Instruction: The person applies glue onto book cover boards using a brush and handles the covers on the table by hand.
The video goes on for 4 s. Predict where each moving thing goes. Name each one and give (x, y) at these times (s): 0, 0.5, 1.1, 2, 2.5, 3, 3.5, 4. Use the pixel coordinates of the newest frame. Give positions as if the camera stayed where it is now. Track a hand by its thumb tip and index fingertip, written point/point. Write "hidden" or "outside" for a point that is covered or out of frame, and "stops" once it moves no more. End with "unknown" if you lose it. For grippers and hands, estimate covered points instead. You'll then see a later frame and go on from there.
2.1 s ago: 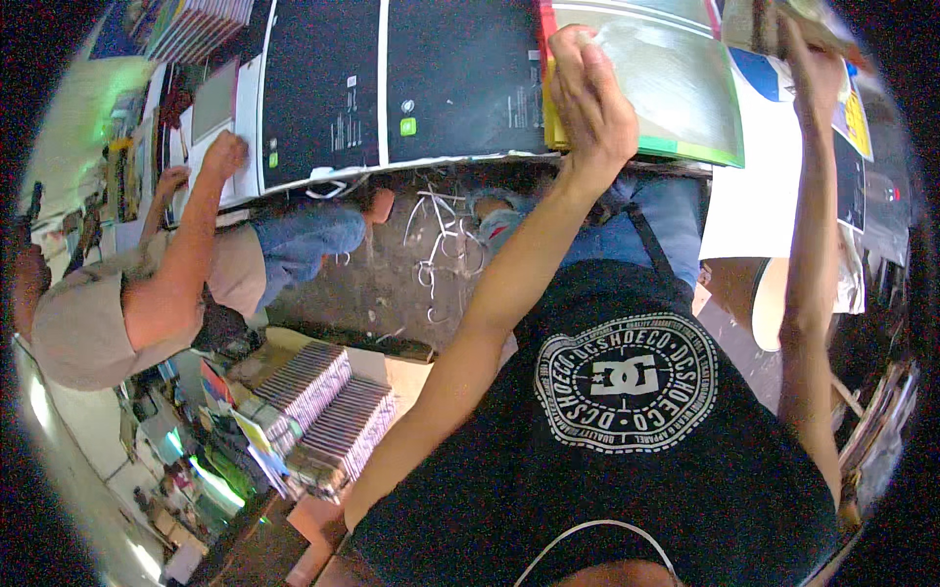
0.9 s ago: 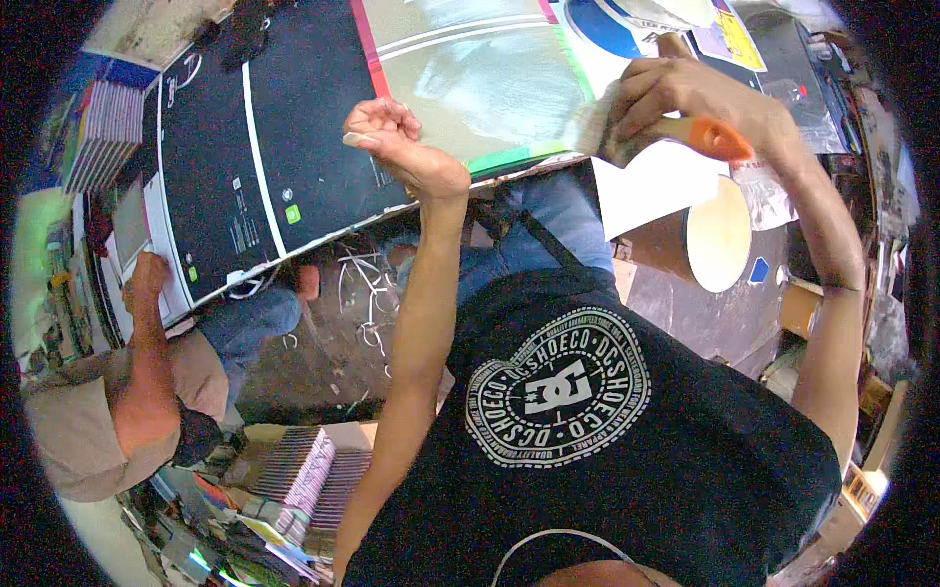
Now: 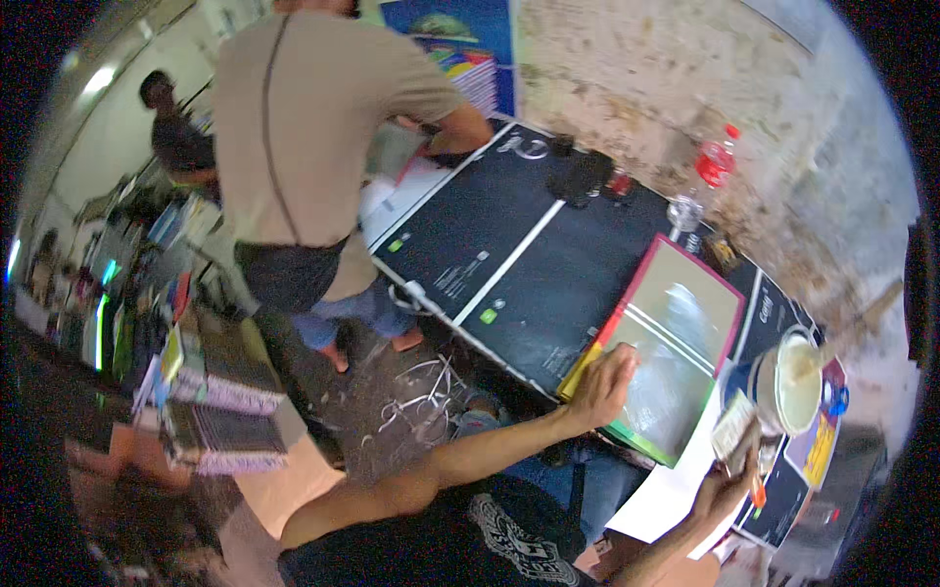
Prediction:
wide glue brush with orange-tipped handle: (743, 445) (741, 444) (739, 435) (720, 454) (715, 459) (716, 459) (790, 426) (741, 286)
right hand: (755, 451)/(753, 430) (753, 450)/(753, 429) (720, 445)/(749, 428) (723, 460)/(733, 442) (727, 468)/(729, 453) (705, 470)/(729, 456) (786, 459)/(799, 443) (734, 286)/(745, 279)

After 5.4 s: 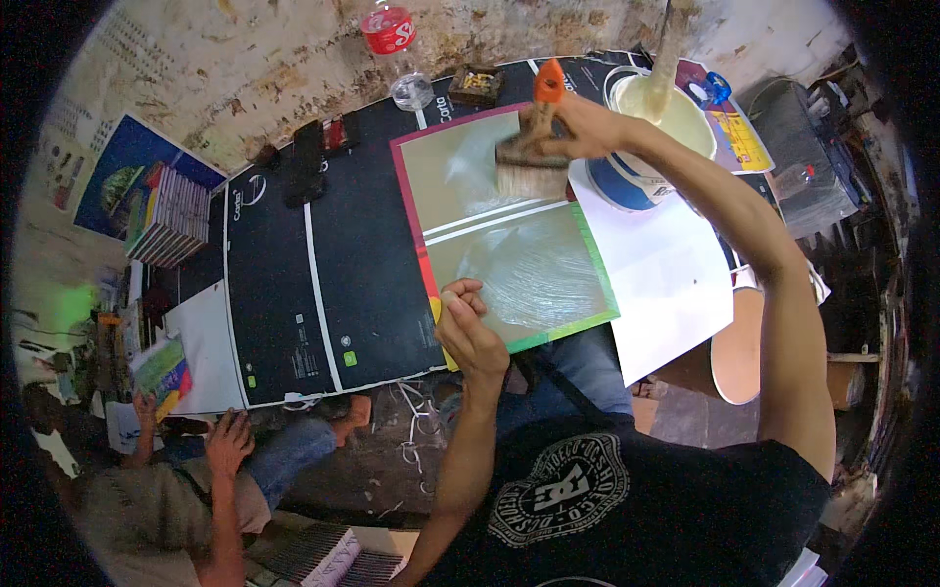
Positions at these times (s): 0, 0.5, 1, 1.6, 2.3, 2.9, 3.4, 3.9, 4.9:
wide glue brush with orange-tipped handle: (538, 139) (477, 125) (404, 67) (497, 63) (411, 70) (432, 109) (509, 91) (557, 92) (608, 226)
left hand: (448, 296)/(479, 284) (447, 304)/(478, 288) (466, 296)/(482, 304) (489, 284)/(495, 290) (479, 313)/(490, 322) (486, 303)/(499, 308) (467, 301)/(487, 306) (456, 290)/(471, 285) (458, 275)/(461, 275)
right hand: (542, 155)/(528, 138) (482, 126)/(469, 114) (412, 85)/(405, 81) (508, 59)/(507, 50) (416, 85)/(412, 80) (435, 110)/(428, 107) (510, 95)/(505, 85) (555, 117)/(560, 106) (597, 227)/(614, 230)

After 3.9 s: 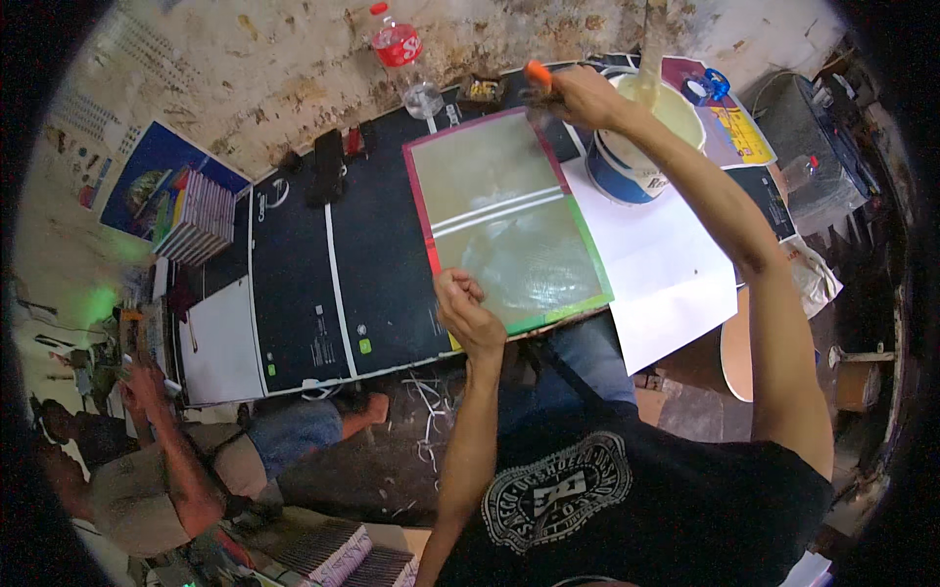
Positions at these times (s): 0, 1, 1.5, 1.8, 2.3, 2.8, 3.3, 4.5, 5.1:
wide glue brush with orange-tipped handle: (543, 97) (596, 218) (740, 305) (814, 352) (801, 251) (420, 240) (438, 315) (465, 374) (495, 325)
left hand: (454, 278)/(469, 276) (455, 266)/(461, 267) (440, 219)/(455, 232) (598, 195)/(557, 188) (579, 157)/(554, 155) (484, 109)/(469, 137) (488, 110)/(473, 131) (507, 117)/(476, 125) (509, 109)/(465, 141)
right hand: (542, 120)/(548, 110) (585, 218)/(603, 222) (743, 301)/(744, 297) (816, 361)/(814, 347) (813, 252)/(799, 233) (435, 245)/(423, 232) (451, 314)/(430, 297) (474, 384)/(447, 366) (495, 327)/(470, 307)

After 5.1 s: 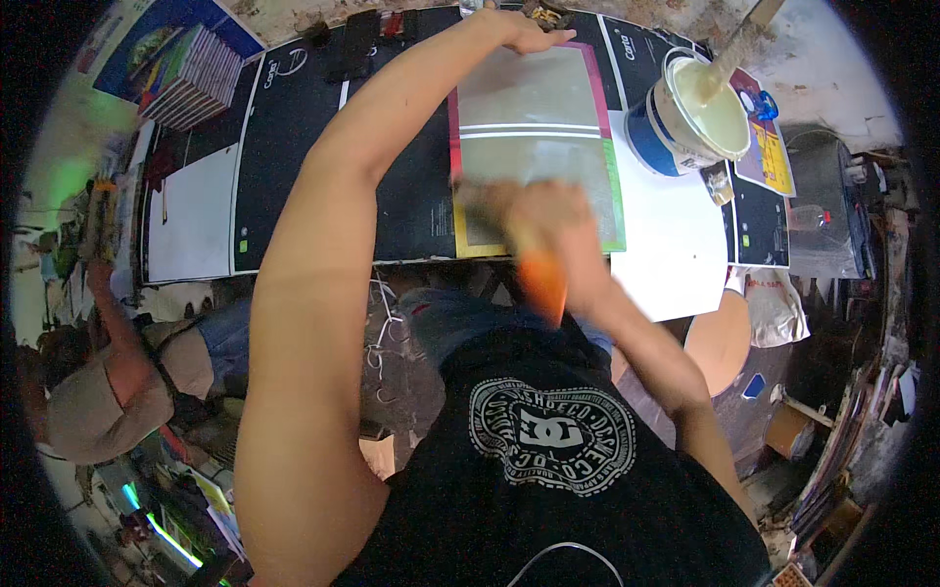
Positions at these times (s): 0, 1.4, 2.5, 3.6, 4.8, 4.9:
wide glue brush with orange-tipped handle: (517, 238) (579, 197) (637, 178) (606, 108) (495, 20) outside
left hand: (580, 41)/(518, 54) (558, 34)/(514, 39) (462, 226)/(462, 214) (512, 229)/(476, 179) (500, 241)/(479, 182) (500, 240)/(478, 180)
right hand: (516, 240)/(496, 212) (599, 207)/(573, 197) (615, 188)/(620, 179) (599, 112)/(611, 113) (500, 25)/(493, 14) (482, 1)/outside

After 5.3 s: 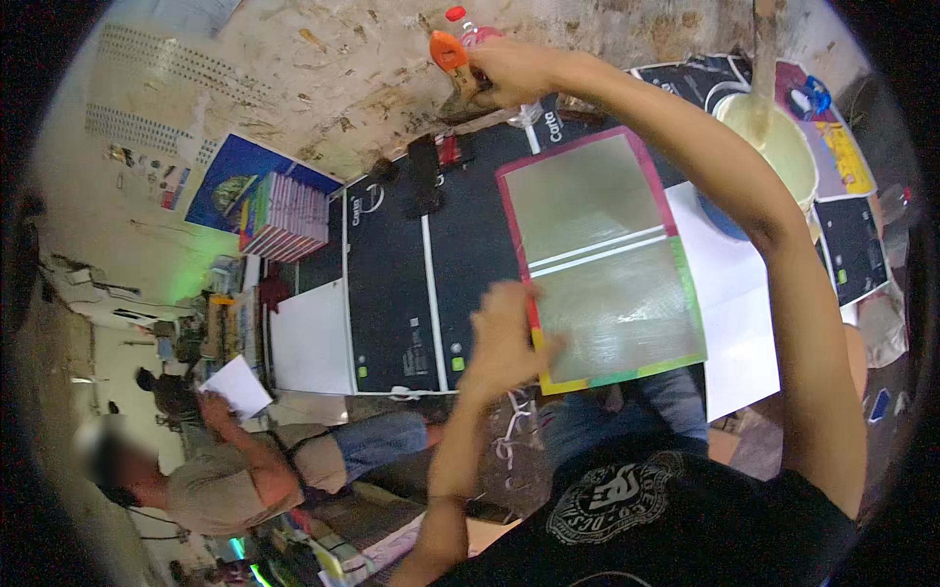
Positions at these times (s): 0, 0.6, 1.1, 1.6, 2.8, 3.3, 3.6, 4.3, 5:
wide glue brush with orange-tipped handle: (461, 85) (491, 291) (611, 193) (717, 201) (766, 301) (719, 379) (866, 366) (651, 170) hidden
book cover board with red, green and yellow edges: (598, 251) (598, 251) (598, 251) (598, 251) (576, 248) (570, 249) (560, 305) (565, 318) (408, 316)
left hand: (550, 333)/(533, 294) (545, 126)/(546, 172) (556, 350)/(533, 312) (566, 358)/(533, 316) (505, 246)/(504, 248) (502, 255)/(501, 258) (491, 293)/(493, 288) (498, 299)/(497, 290) (370, 314)/(368, 316)
right hand: (482, 98)/(475, 82) (506, 308)/(488, 293) (589, 205)/(605, 193) (697, 204)/(717, 193) (754, 305)/(768, 262) (712, 380)/(716, 352) (878, 368)/(890, 322) (631, 175)/(648, 157) unknown

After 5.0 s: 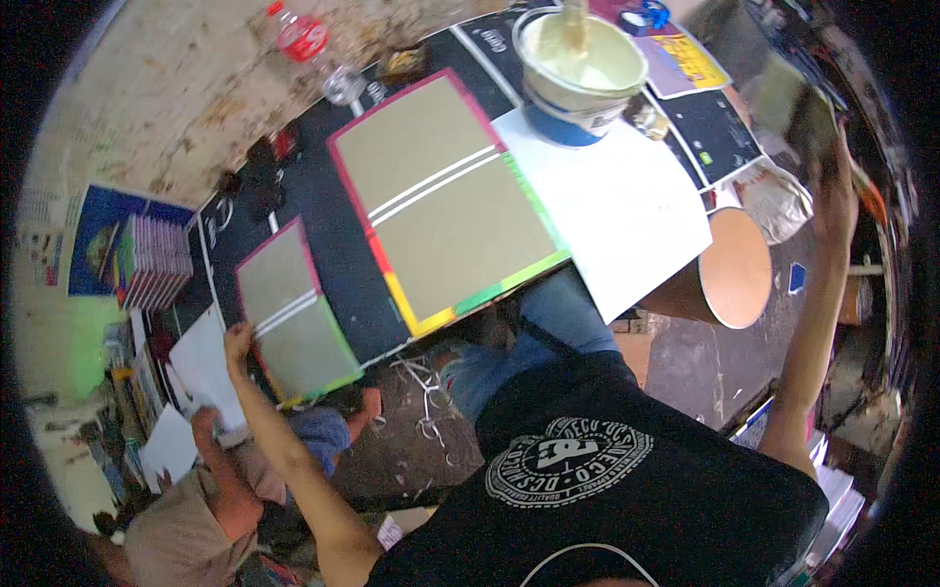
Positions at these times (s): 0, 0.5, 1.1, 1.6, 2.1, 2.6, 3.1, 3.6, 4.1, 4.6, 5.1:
wide glue brush with orange-tipped handle: (815, 132) (586, 58) (614, 11) (604, 30) (467, 4) (483, 91) (685, 87) (766, 170) (441, 127) (467, 186) (508, 220)
book cover board with red, green and yellow edges: (288, 314) (200, 370) stops
left hand: (253, 324)/(253, 326) (248, 302)/(231, 287) (355, 386)/(337, 368) (369, 428)/(349, 414) (378, 250)/(388, 235) (388, 253)/(403, 242) (583, 186)/(562, 151) (527, 102)/(482, 115) (378, 245)/(419, 248) (363, 267)/(411, 264) (372, 265)/(410, 260)
right hand: (822, 151)/(828, 127) (583, 61)/(592, 46) outside outside/(594, 7) (432, 26)/(444, 9) (464, 87)/(477, 100) (698, 67)/(671, 47) (783, 171)/(772, 142) (429, 131)/(437, 123) (449, 190)/(463, 173) (487, 228)/(501, 212)

